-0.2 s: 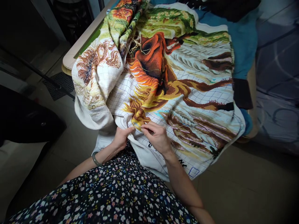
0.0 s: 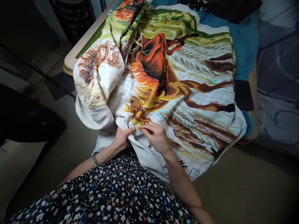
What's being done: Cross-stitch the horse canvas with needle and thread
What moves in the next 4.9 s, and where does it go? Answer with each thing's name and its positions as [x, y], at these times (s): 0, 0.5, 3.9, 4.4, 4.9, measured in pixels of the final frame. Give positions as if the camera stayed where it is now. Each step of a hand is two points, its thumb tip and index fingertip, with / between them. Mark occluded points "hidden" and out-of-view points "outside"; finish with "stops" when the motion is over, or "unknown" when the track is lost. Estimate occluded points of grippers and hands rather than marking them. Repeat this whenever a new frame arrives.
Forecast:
left hand: [137, 128]/[133, 114] [137, 128]/[132, 113] [136, 127]/[133, 120] [137, 140]/[134, 133] [153, 120]/[150, 121]

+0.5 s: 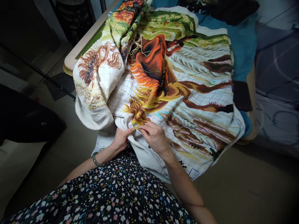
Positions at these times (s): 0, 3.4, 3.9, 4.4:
left hand: [137, 128]/[131, 114] [136, 128]/[133, 120] [137, 140]/[133, 133] [153, 121]/[150, 121]

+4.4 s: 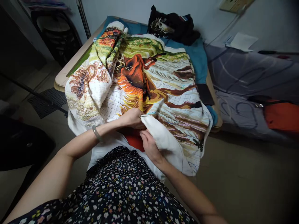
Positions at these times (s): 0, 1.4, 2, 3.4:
left hand: [142, 123]/[140, 123] [144, 123]/[142, 120] [145, 123]/[144, 121] [146, 119]/[143, 117]
right hand: [141, 133]/[137, 134] [145, 123]/[142, 125] stops

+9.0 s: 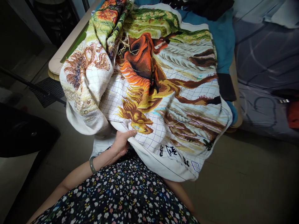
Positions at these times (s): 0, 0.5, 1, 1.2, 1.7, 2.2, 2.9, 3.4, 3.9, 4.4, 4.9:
horse cross-stitch canvas: [149, 90] [149, 90] [146, 88] [144, 87] [148, 84] stops
needle with thread: hidden hidden hidden hidden hidden [145, 129] [152, 125] [148, 131] [148, 130] [148, 130] [145, 129]
left hand: [138, 131]/[133, 118] [139, 131]/[133, 118] [140, 124]/[132, 113] [139, 127]/[133, 114] [151, 133]/[146, 121] [146, 131]/[142, 120] [147, 129]/[142, 119] [147, 129]/[141, 119] [146, 129]/[142, 119] [147, 130]/[142, 120] [148, 132]/[143, 120]

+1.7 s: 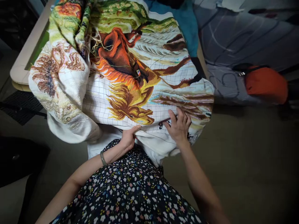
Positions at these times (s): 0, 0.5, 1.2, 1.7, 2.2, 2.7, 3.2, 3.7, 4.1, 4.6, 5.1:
needle with thread: hidden [134, 124] [139, 118] [137, 124] [137, 124] [137, 123] [135, 123] [139, 122] [134, 130] [137, 125] [137, 125]
right hand: [162, 122]/[166, 112] [136, 122]/[133, 124] [142, 119]/[138, 119] [142, 123]/[136, 124] [141, 123]/[137, 125] [140, 123]/[136, 124] [138, 124]/[133, 123] [141, 120]/[139, 122] [135, 130]/[133, 131] [140, 125]/[136, 126] [140, 125]/[136, 127]

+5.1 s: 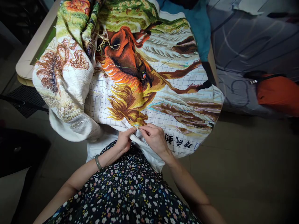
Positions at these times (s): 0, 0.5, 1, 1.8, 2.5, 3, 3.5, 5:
right hand: [142, 128]/[138, 130] [142, 127]/[137, 128] [141, 126]/[137, 128] [137, 122]/[135, 123] [142, 130]/[136, 130] [142, 129]/[136, 131] [141, 128]/[136, 130] [138, 131]/[133, 127]

